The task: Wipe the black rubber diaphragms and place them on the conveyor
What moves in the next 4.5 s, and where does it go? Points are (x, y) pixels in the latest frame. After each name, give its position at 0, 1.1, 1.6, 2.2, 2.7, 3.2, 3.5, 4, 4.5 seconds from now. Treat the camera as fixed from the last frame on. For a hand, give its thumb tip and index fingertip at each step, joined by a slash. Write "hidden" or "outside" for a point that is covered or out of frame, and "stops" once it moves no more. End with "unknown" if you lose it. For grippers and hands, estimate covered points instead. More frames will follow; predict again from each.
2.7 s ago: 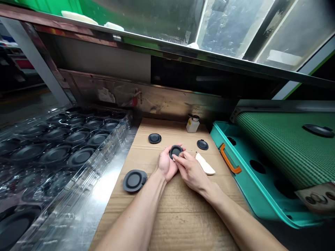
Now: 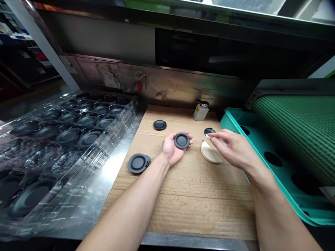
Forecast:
round black rubber diaphragm: (182, 141) (183, 140) (184, 138) (183, 138) (184, 140) (185, 139) (184, 140) (184, 143) (182, 134)
white wiping pad: (210, 152) (192, 129) (182, 141) (197, 139) (191, 130) (193, 130) (190, 132) (191, 134) (192, 148)
left hand: (179, 133)/(188, 132) (179, 133)/(188, 131) (179, 132)/(188, 130) (177, 131)/(185, 130) (180, 132)/(188, 131) (180, 132)/(188, 131) (181, 133)/(190, 132) (182, 133)/(190, 133) (176, 130)/(184, 122)
right hand: (212, 140)/(207, 139) (187, 146)/(183, 137) (186, 147)/(182, 138) (196, 140)/(196, 132) (187, 137)/(189, 130) (187, 138)/(191, 133) (186, 138)/(192, 133) (189, 138)/(196, 128) (193, 142)/(192, 144)

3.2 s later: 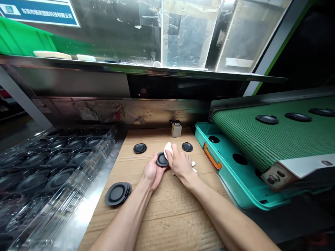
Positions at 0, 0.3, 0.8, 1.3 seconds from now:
white wiping pad: (169, 150) (166, 152) (167, 154) (169, 167)
left hand: (158, 154)/(165, 152) (159, 154)/(166, 152) (160, 154)/(167, 152) (152, 153)/(159, 144)
right hand: (164, 158)/(169, 153) (164, 158)/(169, 152) (166, 158)/(172, 147) (169, 161)/(170, 163)

